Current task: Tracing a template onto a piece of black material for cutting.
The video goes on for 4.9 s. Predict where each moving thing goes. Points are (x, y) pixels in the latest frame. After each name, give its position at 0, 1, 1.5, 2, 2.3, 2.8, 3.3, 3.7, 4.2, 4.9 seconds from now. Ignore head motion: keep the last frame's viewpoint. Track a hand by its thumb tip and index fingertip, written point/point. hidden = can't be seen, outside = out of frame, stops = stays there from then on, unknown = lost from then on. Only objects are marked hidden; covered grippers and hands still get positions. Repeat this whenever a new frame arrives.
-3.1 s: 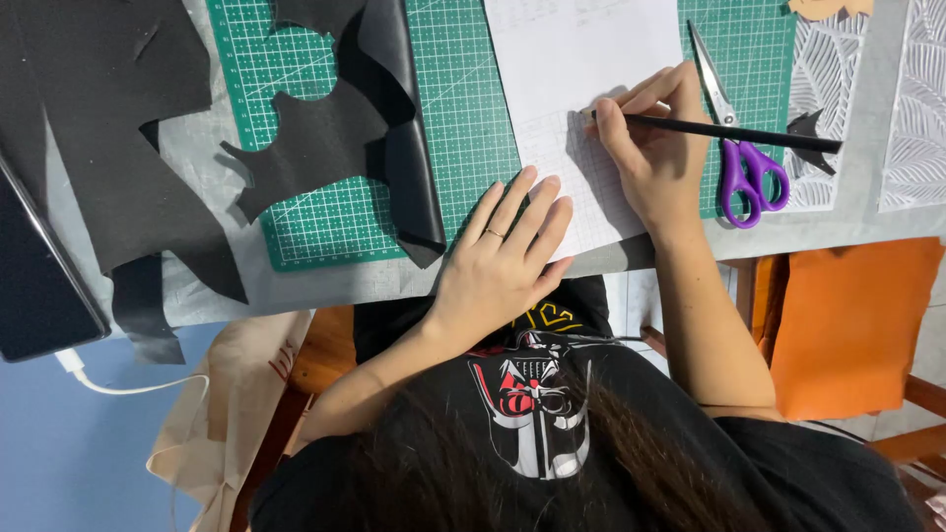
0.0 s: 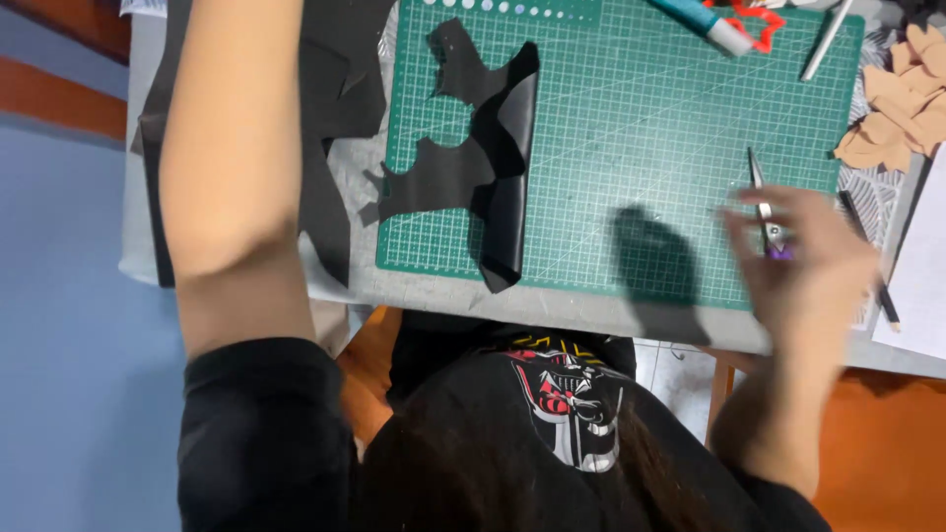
irregular black material scrap: (476, 163) (517, 156) (558, 165) (527, 155) (521, 165) (506, 165) (520, 161) (517, 160) (517, 164) (518, 171)
beige scalloped template: hidden (454, 135) (508, 145) (643, 216) (652, 198) (667, 180) (838, 179) (643, 176) (647, 173) (651, 174)
right hand: (733, 220)/(753, 199) (557, 230)/(578, 186) (619, 203)/(628, 164) (674, 188)/(670, 157) (694, 178)/(684, 162) (705, 182)/(710, 178) (851, 185)/(861, 168) (667, 171)/(692, 135) (664, 172)/(719, 131) (666, 171)/(729, 132)

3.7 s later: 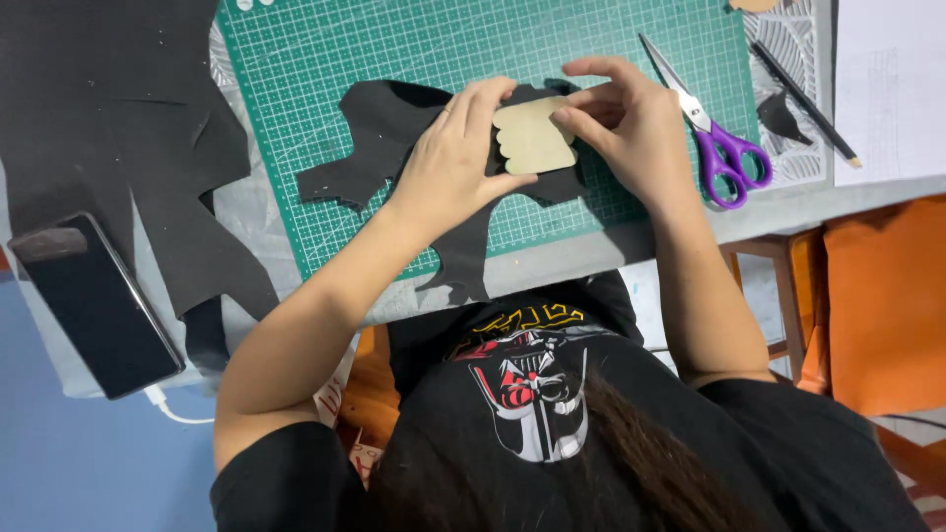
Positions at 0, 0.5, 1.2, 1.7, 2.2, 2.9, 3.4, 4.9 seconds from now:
left hand: (529, 176)/(513, 84) (532, 174)/(523, 138) (540, 173)/(537, 131) (542, 163)/(539, 132) (544, 158)/(541, 130) (540, 155)/(539, 129) (540, 155)/(540, 129) (563, 195)/(543, 135)
right hand: (561, 120)/(571, 70) (560, 120)/(594, 58) (560, 119)/(604, 57) (602, 115)/(613, 96) (570, 126)/(562, 100) (554, 191)/(558, 173) (553, 192)/(563, 178) (564, 149)/(560, 117)

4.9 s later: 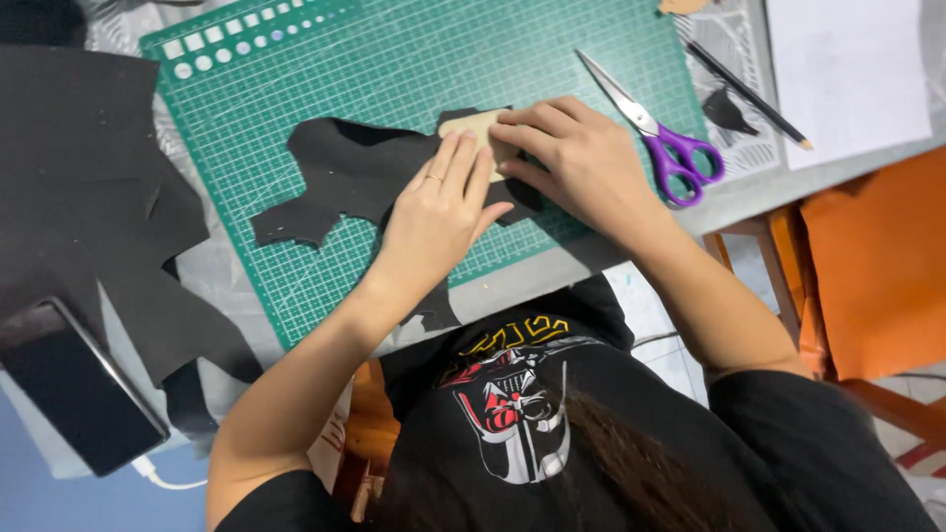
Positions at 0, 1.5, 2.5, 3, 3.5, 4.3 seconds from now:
silver-white marking pen: hidden hidden (457, 18) (447, 56) (453, 84) (460, 92)
left hand: (516, 203)/(486, 147) (562, 196)/(483, 142) (553, 189)/(472, 135) (553, 187)/(471, 128) (551, 187)/(476, 129) (551, 188)/(479, 130)
right hand: (506, 160)/(497, 129) (515, 131)/(477, 89) (441, 34)/(440, 30) (420, 84)/(435, 58) (417, 109)/(441, 90) (426, 115)/(451, 93)

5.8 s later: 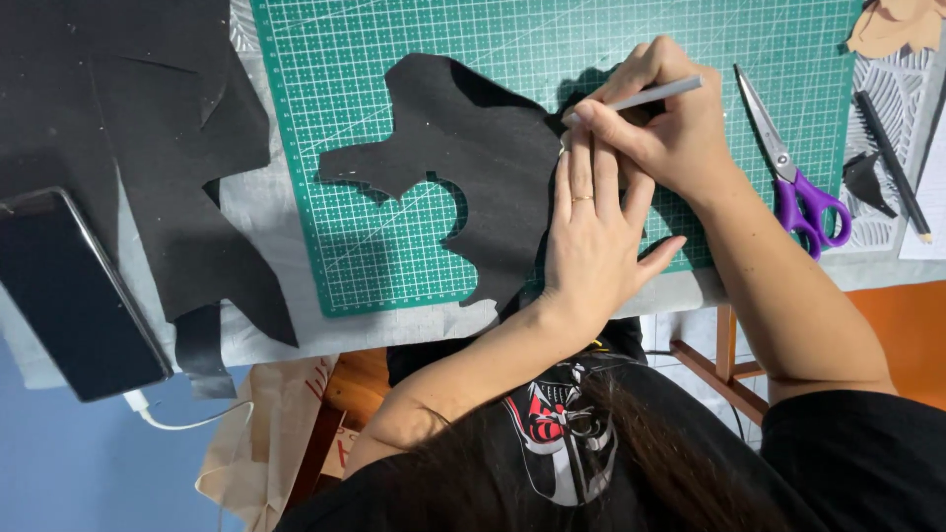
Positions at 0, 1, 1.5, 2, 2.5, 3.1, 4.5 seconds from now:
silver-white marking pen: (634, 100) (632, 93) (635, 91) (639, 92) (644, 101) (658, 99) (685, 100)
right hand: (577, 109)/(619, 105) (576, 100)/(622, 93) (582, 92)/(622, 91) (586, 90)/(627, 92) (601, 93)/(641, 99) (617, 91)/(656, 100) (642, 91)/(677, 101)

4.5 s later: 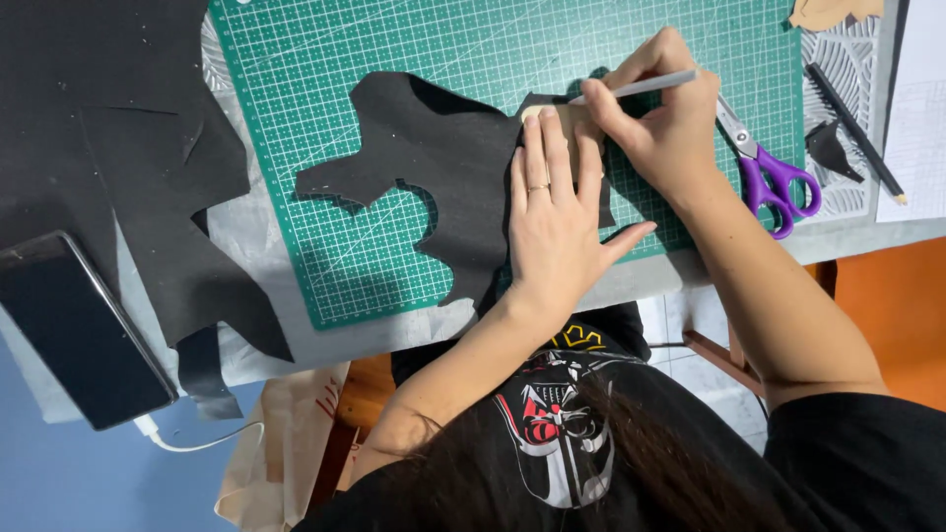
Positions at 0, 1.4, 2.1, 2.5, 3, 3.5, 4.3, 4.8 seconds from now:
silver-white marking pen: (631, 89) (635, 96) (640, 100) (646, 97) (689, 77) (660, 91) (653, 95) (653, 92)
left hand: (655, 219)/(584, 127) (657, 212)/(580, 125) (654, 211)/(583, 119) (649, 209)/(583, 117) (578, 179)/(584, 113) (569, 155)/(588, 116) stops
right hand: (590, 85)/(623, 90) (595, 87)/(635, 92) (609, 85)/(646, 93) (612, 83)/(652, 93) (649, 71)/(687, 55) (619, 88)/(657, 83) (614, 86)/(655, 88) (613, 79)/(651, 88)

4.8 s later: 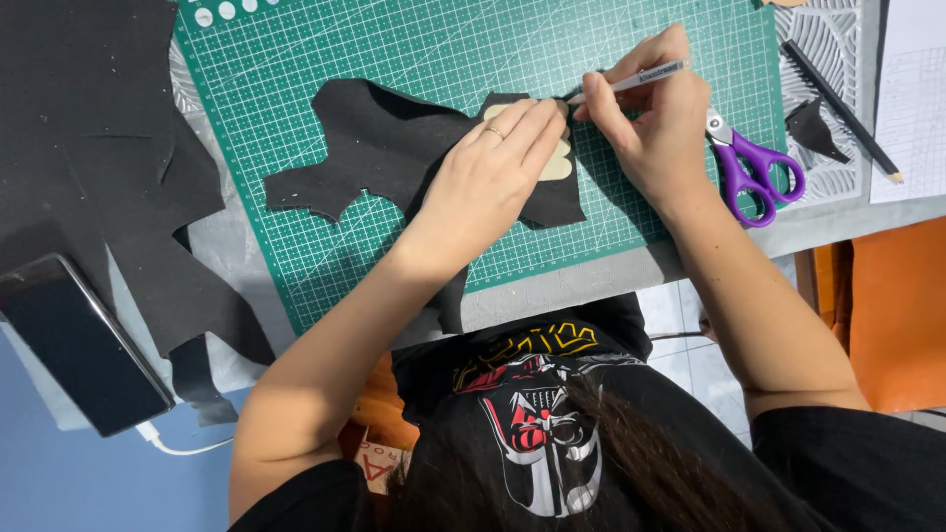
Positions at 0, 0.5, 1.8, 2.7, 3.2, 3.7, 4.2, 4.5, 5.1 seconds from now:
silver-white marking pen: (624, 83) (608, 88) (654, 72) (630, 112) (631, 123) (628, 117) (632, 120) (672, 102) (637, 132)
left hand: (542, 158)/(560, 109) (542, 159)/(560, 115) (534, 161)/(562, 120) (538, 163)/(566, 132) (537, 165)/(566, 130) (536, 163)/(566, 133) (535, 165)/(567, 132) (537, 164)/(565, 133) (537, 169)/(569, 139)
right hand: (582, 73)/(622, 78) (570, 80)/(612, 81) (612, 79)/(646, 62) (592, 100)/(630, 106) (590, 110)/(628, 115) (589, 103)/(628, 108) (593, 106)/(629, 113) (628, 91)/(664, 87) (599, 119)/(638, 123)

